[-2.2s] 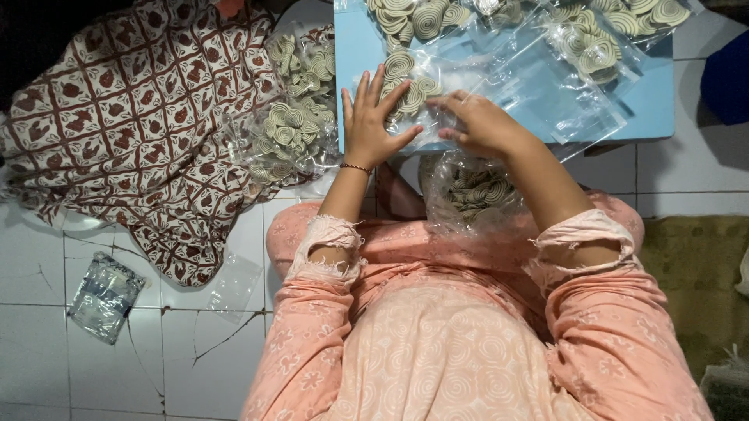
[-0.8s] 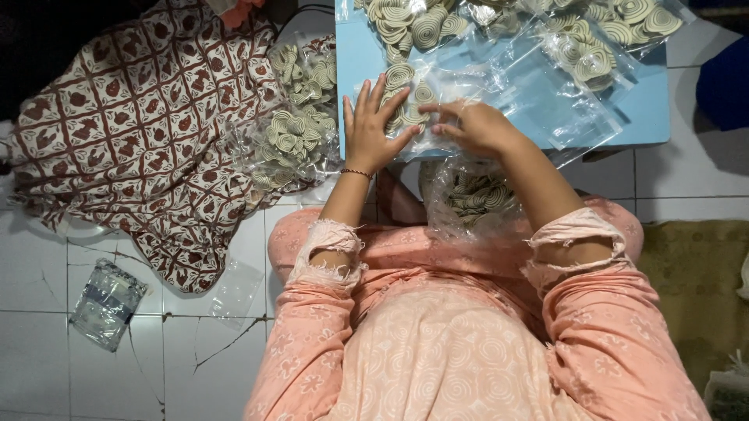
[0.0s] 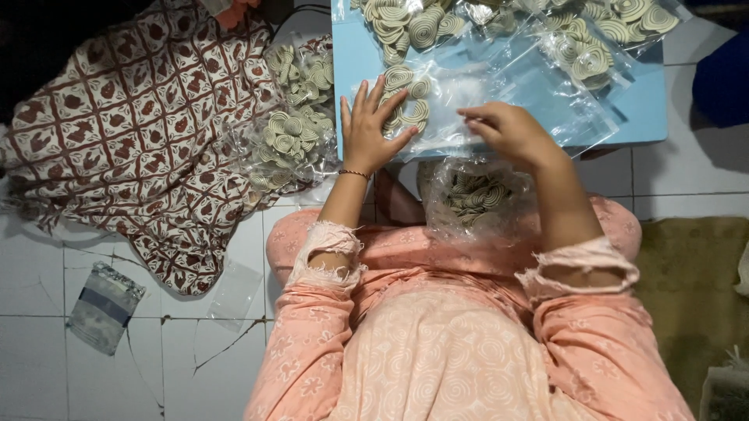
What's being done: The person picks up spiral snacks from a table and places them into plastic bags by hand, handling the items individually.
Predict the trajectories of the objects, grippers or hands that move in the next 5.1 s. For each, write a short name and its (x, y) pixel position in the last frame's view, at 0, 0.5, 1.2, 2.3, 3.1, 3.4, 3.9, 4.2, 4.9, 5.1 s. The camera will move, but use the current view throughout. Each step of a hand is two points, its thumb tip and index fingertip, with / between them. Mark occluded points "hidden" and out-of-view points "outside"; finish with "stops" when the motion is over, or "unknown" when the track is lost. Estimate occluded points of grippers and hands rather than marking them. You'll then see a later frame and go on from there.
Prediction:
round spiral snack: hidden hidden hidden (491, 123) (452, 118) (439, 107) (430, 91) stops
right hand: (469, 127)/(458, 113) (476, 210)/(469, 196) (486, 204)/(459, 194) (503, 124)/(505, 108) (466, 129)/(469, 126) (460, 142)/(449, 118) (444, 132)/(435, 106) (447, 130)/(444, 101) (467, 190)/(460, 184) (475, 206)/(460, 208)

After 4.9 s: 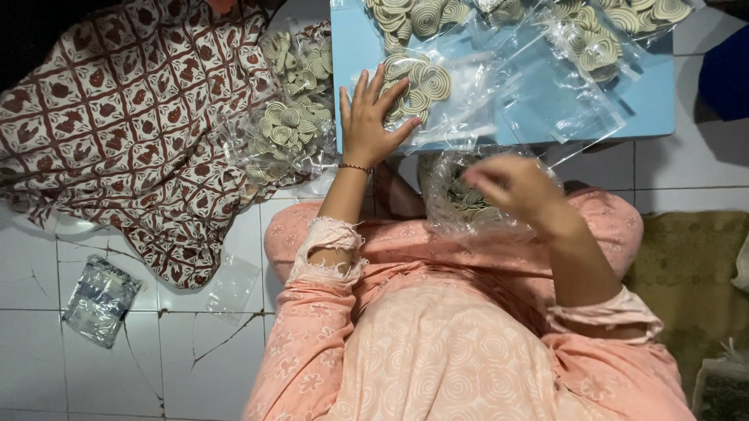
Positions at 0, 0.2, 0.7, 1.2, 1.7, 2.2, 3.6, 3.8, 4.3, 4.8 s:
oval spiral snack: hidden hidden hidden (466, 194) (506, 112) (474, 109) (440, 120) (432, 118) (425, 118) (421, 114)
left hand: (420, 121)/(407, 79) (421, 118)/(407, 78) (421, 116)/(408, 76) (421, 118)/(408, 78) (421, 116)/(408, 75) (421, 116)/(408, 75) (430, 140)/(409, 76) (430, 141)/(408, 75) (429, 139)/(408, 76) (424, 122)/(408, 76)
right hand: (471, 185)/(464, 178) (478, 201)/(463, 202) (490, 200)/(477, 203) (472, 189)/(470, 188) (522, 111)/(524, 95) (487, 103)/(487, 93) (461, 116)/(461, 118) (447, 121)/(454, 113) (445, 123)/(442, 109) (471, 127)/(448, 103)

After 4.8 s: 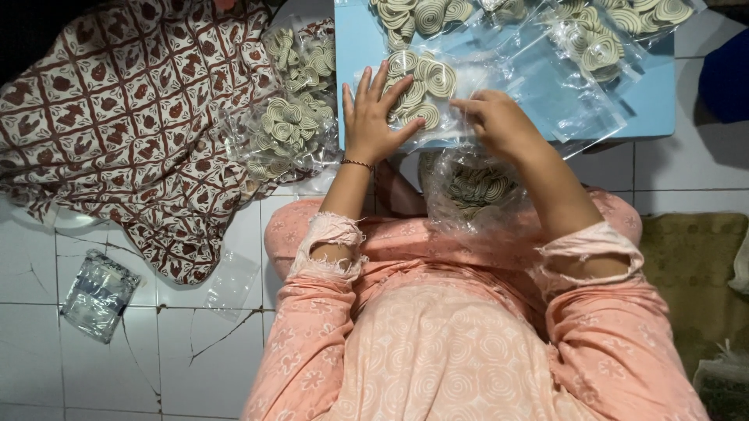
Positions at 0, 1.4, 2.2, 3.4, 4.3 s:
small spiral snack: hidden hidden (477, 175) (472, 100) (435, 89)
right hand: (473, 127)/(450, 103) (486, 185)/(485, 187) (483, 183)/(484, 178) (478, 105)/(483, 95) (452, 101)/(456, 103)

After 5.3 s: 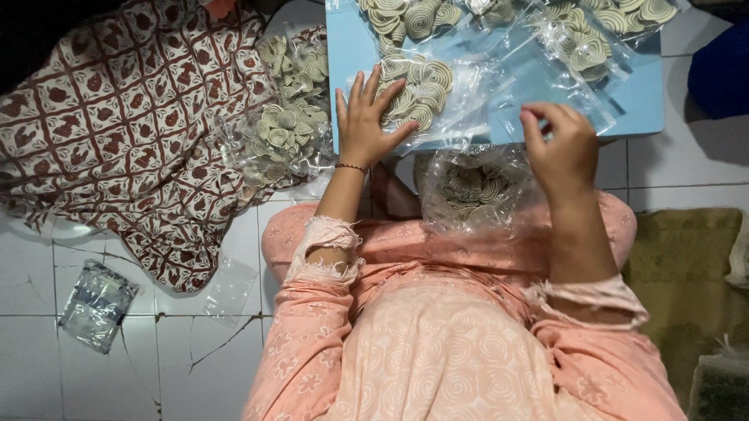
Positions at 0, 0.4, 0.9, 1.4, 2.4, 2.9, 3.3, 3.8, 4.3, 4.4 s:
curled oblong spiral snack: hidden hidden hidden hidden (498, 103) (470, 110) (455, 116) (443, 127) stops
right hand: (525, 117)/(524, 111) (465, 197)/(465, 176) (476, 201)/(473, 201) (459, 196)/(458, 190) (510, 98)/(509, 86) (483, 115)/(481, 99) (471, 116)/(472, 105) (459, 127)/(461, 120) (470, 115)/(470, 113) (484, 113)/(483, 107)

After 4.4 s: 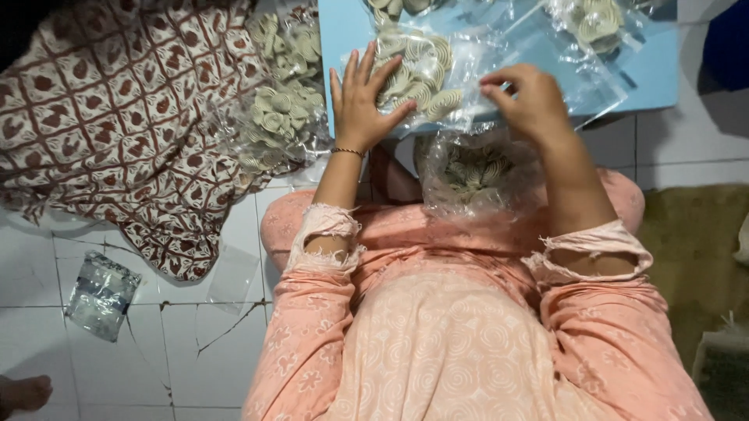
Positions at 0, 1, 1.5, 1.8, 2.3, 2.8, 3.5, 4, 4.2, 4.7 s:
curved spiral snack: hidden hidden (474, 162) (507, 89) (486, 78) (476, 72) (463, 68) (467, 68) (463, 66) (457, 69)
right hand: (484, 91)/(483, 85) (485, 189)/(479, 188) (475, 172)/(468, 148) (507, 87)/(514, 67) (489, 84)/(490, 62) (490, 76)/(487, 56) (485, 68)/(480, 61) (488, 59)/(485, 58) (485, 63)/(489, 57) (489, 66)/(485, 55)

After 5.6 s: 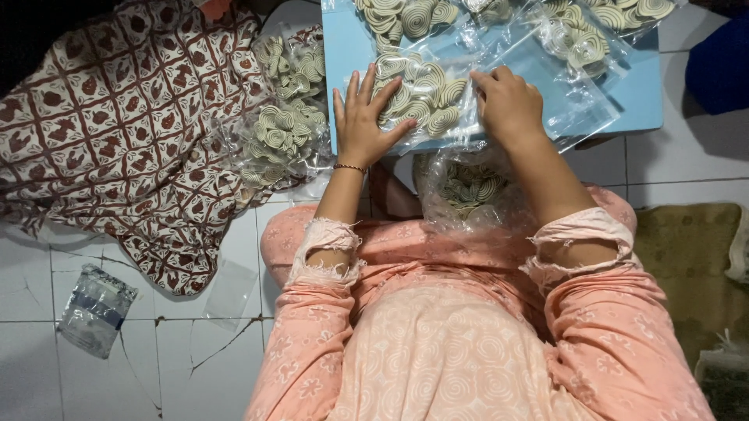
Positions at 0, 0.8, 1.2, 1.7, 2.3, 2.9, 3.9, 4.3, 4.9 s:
round spiral snack: (431, 77) (431, 77) (431, 77) (431, 77) (431, 77) (431, 77) (431, 77) (448, 61) (450, 70)
curved spiral snack: (452, 91) (451, 91) (451, 91) (451, 91) (451, 91) (451, 91) (451, 91) (464, 83) (466, 98)
left hand: (416, 122)/(399, 77) (416, 123)/(397, 77) (416, 122)/(397, 77) (416, 122)/(396, 77) (415, 122)/(395, 77) (415, 123)/(396, 77) (416, 120)/(406, 72) (464, 103)/(459, 65) (464, 119)/(468, 84)
right hand: (479, 94)/(472, 73) (469, 94)/(474, 73) (456, 136)/(471, 78) (458, 129)/(472, 81) (456, 127)/(475, 81) (458, 138)/(473, 82) (477, 108)/(502, 57) (477, 106)/(491, 62) (501, 81)/(500, 72)

